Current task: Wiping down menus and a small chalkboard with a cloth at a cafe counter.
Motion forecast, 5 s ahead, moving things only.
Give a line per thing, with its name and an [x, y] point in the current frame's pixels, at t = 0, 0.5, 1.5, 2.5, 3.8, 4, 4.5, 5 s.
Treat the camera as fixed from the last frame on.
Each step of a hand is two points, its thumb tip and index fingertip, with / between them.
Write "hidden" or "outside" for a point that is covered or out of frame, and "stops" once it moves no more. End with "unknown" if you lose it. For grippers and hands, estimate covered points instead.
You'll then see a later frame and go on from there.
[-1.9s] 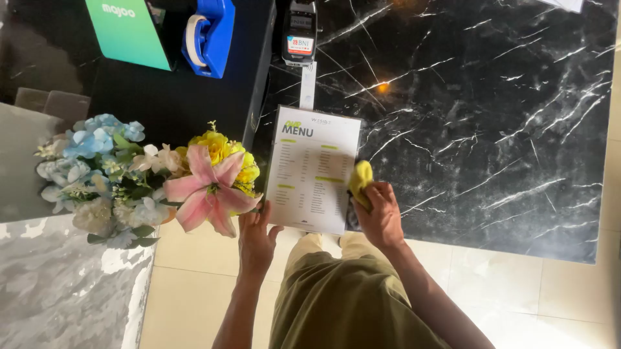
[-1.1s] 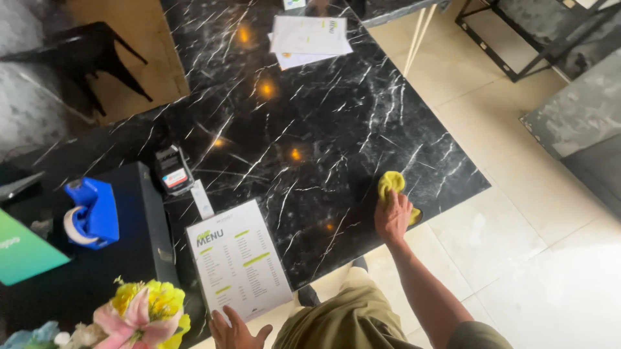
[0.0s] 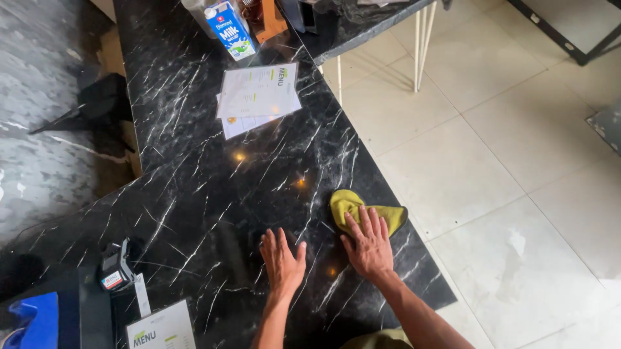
yellow and grey cleaning cloth: [361, 213] [370, 224] [373, 214] [369, 206] [277, 336] outside [322, 332] [359, 258]
laminated white text menu with green headings: [257, 91] [272, 100] [291, 149] [304, 220] outside outside [331, 348] [395, 301]
laminated menu with food photos: [258, 116] [258, 116] [273, 109] [270, 119] stops
left hand: [303, 246]/[279, 230] [303, 127]/[286, 114] [298, 128]/[273, 114] [291, 221]/[284, 228] outside/[245, 338] outside/[238, 320] [281, 340]/[303, 309] [343, 294]/[352, 265]
right hand: [342, 238]/[347, 213] [350, 244]/[356, 223] [351, 236]/[357, 213] [358, 229]/[356, 207] outside outside outside/[289, 323] [330, 271]/[319, 242]

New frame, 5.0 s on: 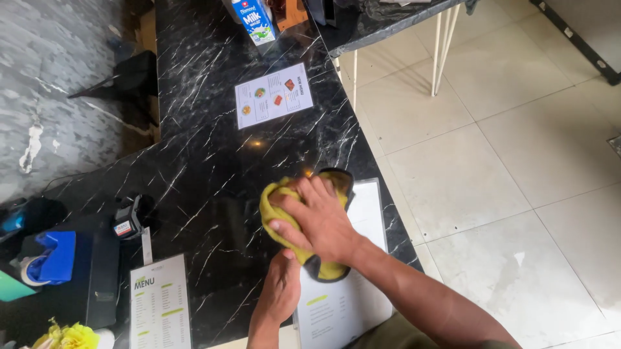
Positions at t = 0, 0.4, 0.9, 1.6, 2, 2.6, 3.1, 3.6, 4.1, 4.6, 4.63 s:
yellow and grey cleaning cloth: [306, 218] [349, 201] [422, 183] [261, 254] [298, 249] [336, 242] [266, 234] [351, 226] [292, 220] [302, 214] [307, 205]
laminated white text menu with green headings: [342, 267] [327, 266] [303, 236] [236, 239] [216, 239] [207, 238] [243, 245] [295, 256] [299, 247] stops
left hand: [290, 250]/[311, 232] [283, 250]/[299, 239] [236, 237]/[283, 214] [179, 260]/[233, 231] [146, 263]/[198, 226] [184, 272]/[201, 241] [207, 258]/[247, 243] [260, 252]/[245, 235] [295, 284]/[273, 254] stops
right hand: [274, 223]/[273, 201] [331, 164]/[331, 182] [388, 166]/[378, 165] [231, 285]/[232, 244] [286, 258]/[308, 227] [339, 228]/[341, 249] [257, 269]/[261, 238] [354, 209]/[351, 206] [288, 235]/[288, 218] [297, 231]/[301, 209] [297, 226]/[303, 205]

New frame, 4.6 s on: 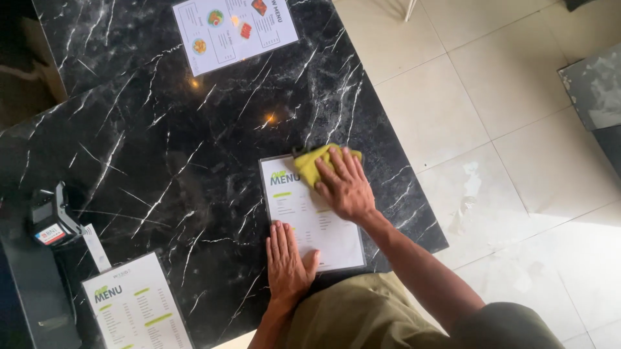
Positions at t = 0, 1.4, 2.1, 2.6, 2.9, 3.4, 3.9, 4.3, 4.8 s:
yellow and grey cleaning cloth: [322, 165] [321, 157] [319, 211] [397, 242] [410, 242] [318, 215] [324, 208] [329, 189] [306, 192]
laminated white text menu with green headings: [312, 212] [313, 215] [307, 216] [313, 220] [311, 208] [308, 228] [307, 220] stops
left hand: [317, 252]/[286, 227] [321, 254]/[289, 227] [315, 253]/[284, 227] [341, 259]/[302, 233] [273, 246]/[262, 220] [275, 249]/[259, 225] [281, 243]/[261, 220] stops
right hand: [315, 191]/[315, 164] [305, 178]/[320, 154] [319, 235]/[313, 214] [401, 226]/[393, 222] [418, 231]/[407, 214] [290, 252]/[294, 221] [297, 234]/[291, 211] [308, 205]/[298, 190] [293, 208]/[286, 189]

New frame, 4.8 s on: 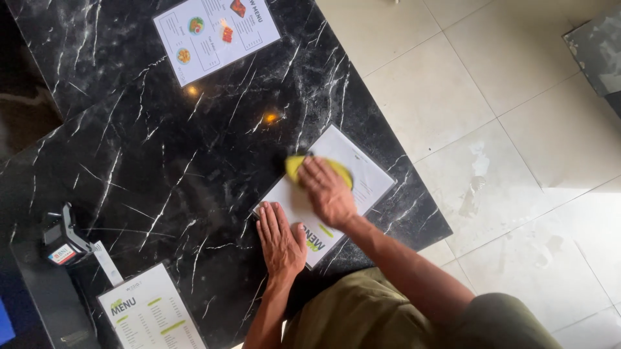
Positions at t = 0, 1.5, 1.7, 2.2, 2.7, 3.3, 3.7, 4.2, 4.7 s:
yellow and grey cleaning cloth: [318, 172] [296, 193] [355, 165] [371, 185] [326, 224] [324, 233] [326, 223] [328, 186] [322, 192]
left hand: [301, 224]/[276, 204] [296, 221]/[272, 201] [296, 218]/[269, 199] [313, 205]/[289, 187] [306, 219]/[308, 207] [311, 240]/[312, 221] [280, 222]/[280, 219] [275, 229]/[274, 220] [284, 226]/[277, 221]
right hand: [307, 188]/[298, 171] [278, 214]/[273, 190] [340, 186]/[338, 163] [375, 175]/[366, 176] [340, 223]/[335, 219] [348, 246]/[345, 232] [361, 237]/[356, 226] [380, 198]/[373, 186] [374, 186]/[364, 171]

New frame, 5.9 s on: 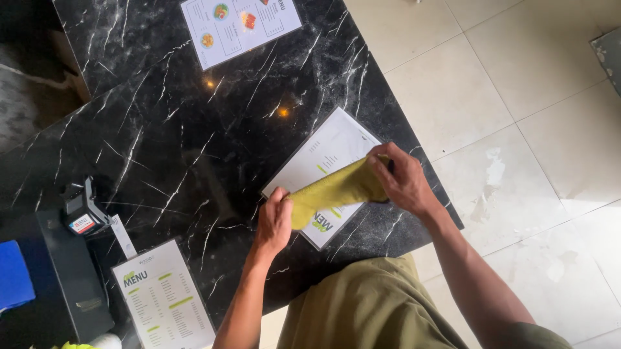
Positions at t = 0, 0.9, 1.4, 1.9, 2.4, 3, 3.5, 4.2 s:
yellow and grey cleaning cloth: [336, 190] [332, 202] [340, 162] [333, 168] [328, 138] [306, 163] [380, 169] [312, 171]
left hand: [293, 201]/[297, 204] [321, 209]/[315, 194] [326, 184]/[310, 164] [317, 238]/[277, 200] [321, 238]/[278, 200] [323, 236]/[279, 199] [326, 243]/[277, 203] [330, 245]/[276, 203]
right hand: [368, 163]/[366, 156] [373, 174]/[373, 182] [350, 173]/[355, 156] [325, 165]/[331, 139] [310, 146]/[319, 117] [295, 177]/[293, 153] [371, 177]/[375, 155] [304, 187]/[297, 166]

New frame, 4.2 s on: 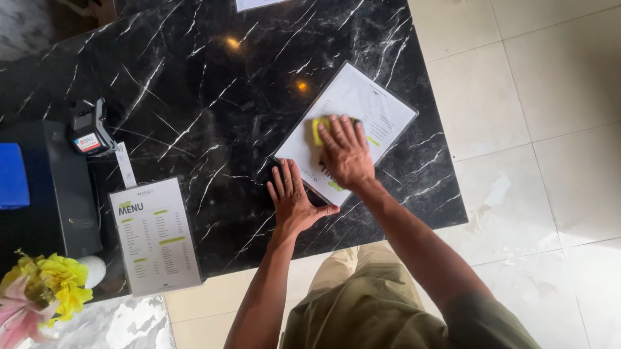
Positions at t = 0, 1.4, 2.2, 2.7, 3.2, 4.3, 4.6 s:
yellow and grey cleaning cloth: [332, 134] [353, 156] [355, 100] [302, 104] [316, 114] [333, 178] [343, 179]
laminated white text menu with green headings: [345, 134] [335, 127] [315, 120] [316, 115] [313, 115] [347, 166] [342, 172]
left hand: [341, 211]/[291, 163] [334, 180]/[315, 149] [338, 177]/[310, 146] [340, 177]/[312, 148] [342, 172]/[312, 142] [315, 205]/[294, 187] [322, 217]/[292, 194]
right hand: [322, 150]/[318, 127] [348, 173]/[341, 151] [348, 117]/[349, 93] [295, 130]/[287, 103] [315, 133]/[308, 115] [336, 198]/[324, 183] [332, 204]/[330, 181]

